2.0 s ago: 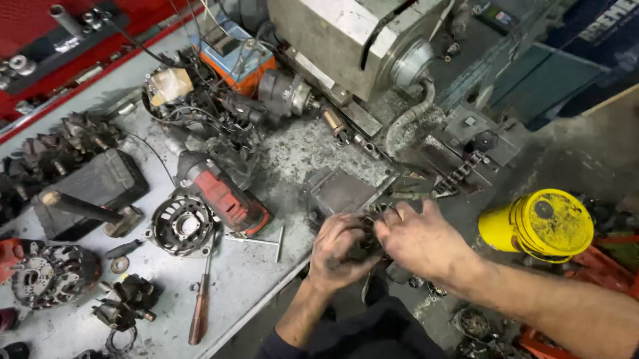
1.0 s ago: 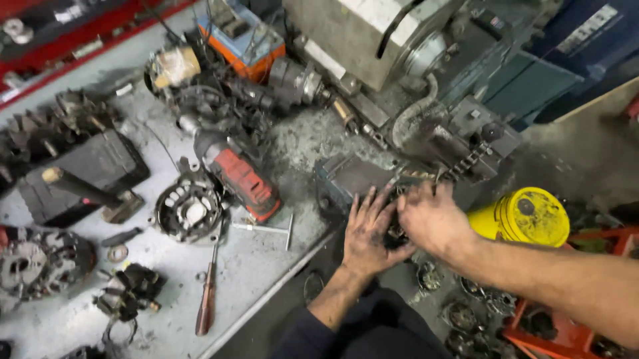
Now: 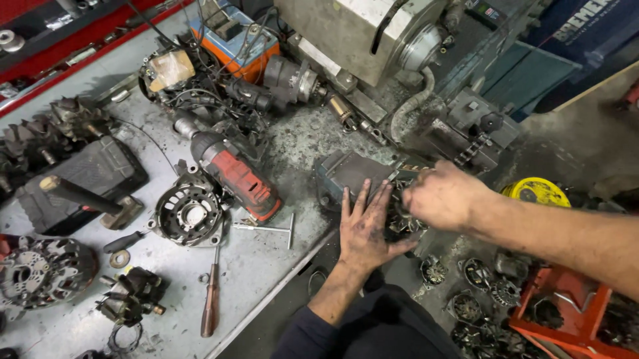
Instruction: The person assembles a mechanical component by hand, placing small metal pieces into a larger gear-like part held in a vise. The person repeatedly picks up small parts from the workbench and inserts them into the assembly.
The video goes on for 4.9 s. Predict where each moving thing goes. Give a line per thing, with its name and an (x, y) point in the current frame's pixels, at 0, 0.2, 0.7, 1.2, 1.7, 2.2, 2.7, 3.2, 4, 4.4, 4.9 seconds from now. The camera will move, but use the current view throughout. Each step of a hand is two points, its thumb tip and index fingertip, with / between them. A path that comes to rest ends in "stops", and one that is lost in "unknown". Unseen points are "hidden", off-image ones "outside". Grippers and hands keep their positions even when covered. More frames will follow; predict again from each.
small dark metal nut: hidden hidden hidden hidden hidden (409, 204) (409, 194) (410, 199) (419, 195) (423, 199) (420, 193)
left hand: (417, 244)/(390, 185) (417, 246)/(389, 185) (416, 243)/(386, 183) (418, 245)/(385, 184) (418, 249)/(386, 184) (423, 248)/(387, 185) (426, 246)/(385, 182) (428, 245)/(390, 181) (426, 208)/(416, 181) (418, 203)/(417, 186) (411, 203)/(417, 178)
right hand: (427, 209)/(426, 204) (423, 203)/(431, 202) (426, 204)/(429, 203) (430, 208)/(425, 200) (437, 213)/(432, 203) (417, 210)/(434, 208) (425, 202)/(420, 196) (445, 214)/(438, 201) (422, 211)/(417, 189) (431, 204)/(428, 190) (428, 214)/(422, 197)

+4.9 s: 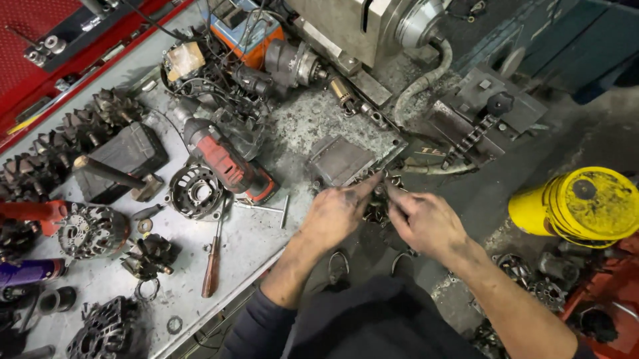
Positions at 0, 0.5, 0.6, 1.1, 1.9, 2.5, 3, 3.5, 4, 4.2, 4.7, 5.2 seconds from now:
small dark metal nut: (380, 187) (382, 190) (381, 190) (378, 191) (371, 190) (364, 193) (306, 210) (360, 235) (365, 189) (369, 194) stops
left hand: (367, 197)/(376, 171) (363, 202)/(379, 174) (363, 204)/(380, 175) (367, 198)/(380, 175) (353, 201)/(369, 163) (343, 226)/(357, 168) (329, 213)/(329, 193) (348, 239)/(351, 220) (353, 196)/(352, 186) (354, 205)/(354, 195) stops
right hand: (389, 209)/(387, 191) (390, 215)/(390, 187) (390, 215)/(391, 187) (384, 219)/(385, 193) (374, 218)/(379, 190) (369, 214)/(383, 189) (363, 243)/(377, 220) (364, 253)/(364, 232) (375, 217)/(383, 196) (387, 213)/(390, 200) (389, 191)/(391, 176) (360, 234)/(384, 183)

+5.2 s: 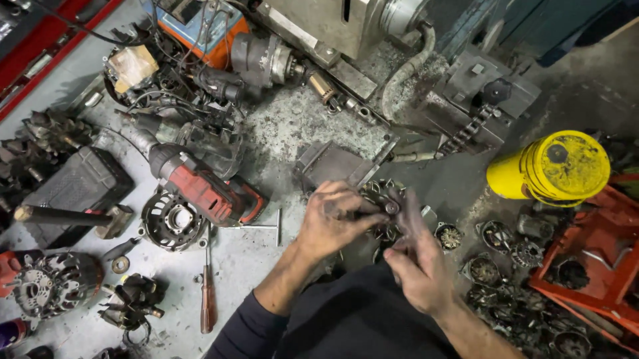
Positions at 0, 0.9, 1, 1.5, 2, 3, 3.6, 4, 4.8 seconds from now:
small dark metal nut: (391, 207) (380, 202) (381, 202) (381, 205) (389, 200) (401, 203) (396, 197) (388, 204) hidden
left hand: (380, 221)/(375, 209) (373, 205)/(366, 188) (373, 205)/(366, 187) (376, 204)/(367, 179) (382, 213)/(377, 197) (401, 212)/(390, 194) (402, 207)/(390, 184) (388, 207)/(378, 170) (390, 216)/(381, 201)
right hand: (389, 253)/(407, 194) (365, 252)/(400, 189) (364, 252)/(399, 190) (372, 256)/(399, 190) (428, 255)/(418, 184) (412, 214)/(425, 183) (411, 209)/(419, 188) (390, 216)/(396, 184) (366, 186)/(404, 206)

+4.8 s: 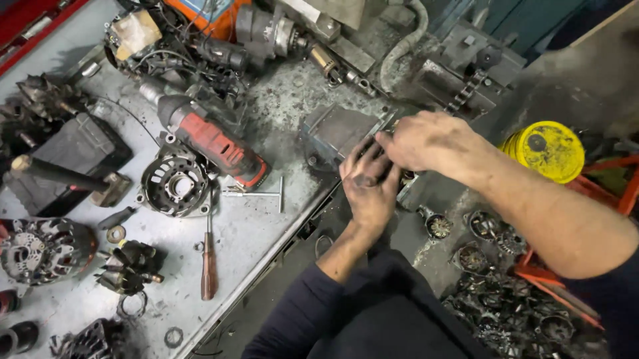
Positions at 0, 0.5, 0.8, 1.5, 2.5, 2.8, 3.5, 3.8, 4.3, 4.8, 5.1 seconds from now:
left hand: (401, 164)/(393, 150) (399, 191)/(361, 138) (410, 196)/(371, 133) stops
right hand: (380, 135)/(413, 159) (411, 161)/(410, 155) (404, 159)/(414, 156) (409, 158)/(407, 153) (432, 150)/(419, 143) (420, 160)/(419, 158) (417, 158)/(413, 155) (424, 165)/(410, 155) (413, 156)/(408, 152) (418, 173)/(405, 160) (410, 159)/(405, 151)

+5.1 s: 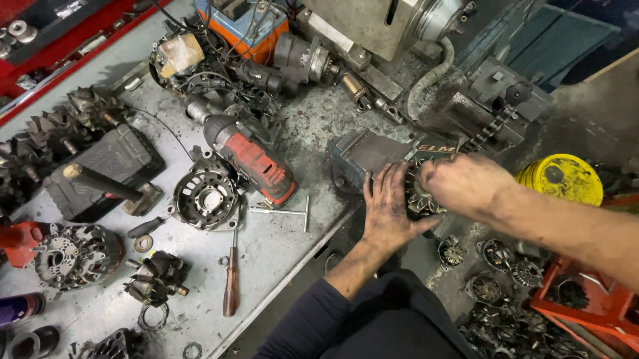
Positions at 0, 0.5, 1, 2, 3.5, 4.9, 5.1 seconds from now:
small dark metal nut: (420, 179) (423, 185) (423, 183) (428, 228) (431, 182) (420, 181) (425, 183)
left hand: (441, 225)/(405, 163) (440, 223)/(407, 164) (441, 224)/(407, 163) (439, 239)/(432, 216) (419, 197)/(422, 188) (421, 195)/(421, 174) (411, 190)/(415, 179)
right hand: (445, 188)/(438, 179) (458, 202)/(439, 189) (448, 192)/(438, 177) (448, 254)/(441, 223) (442, 192)/(447, 178) (410, 199)/(427, 155) (406, 207)/(429, 165)

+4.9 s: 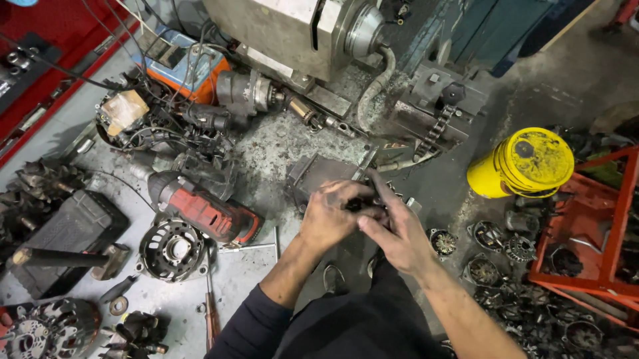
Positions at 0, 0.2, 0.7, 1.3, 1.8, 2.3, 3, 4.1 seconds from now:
left hand: (375, 216)/(371, 196) (366, 211)/(368, 200) (371, 226)/(369, 195) (374, 211)/(363, 196) (373, 212)/(363, 197) (373, 212)/(358, 192) (378, 211)/(361, 191) (378, 211)/(364, 189)
right hand: (363, 223)/(375, 175) (362, 231)/(380, 183) (346, 250)/(395, 193) (353, 251)/(389, 191) (358, 255)/(382, 190) (363, 247)/(381, 187) (368, 250)/(387, 186) (377, 208)/(382, 196)

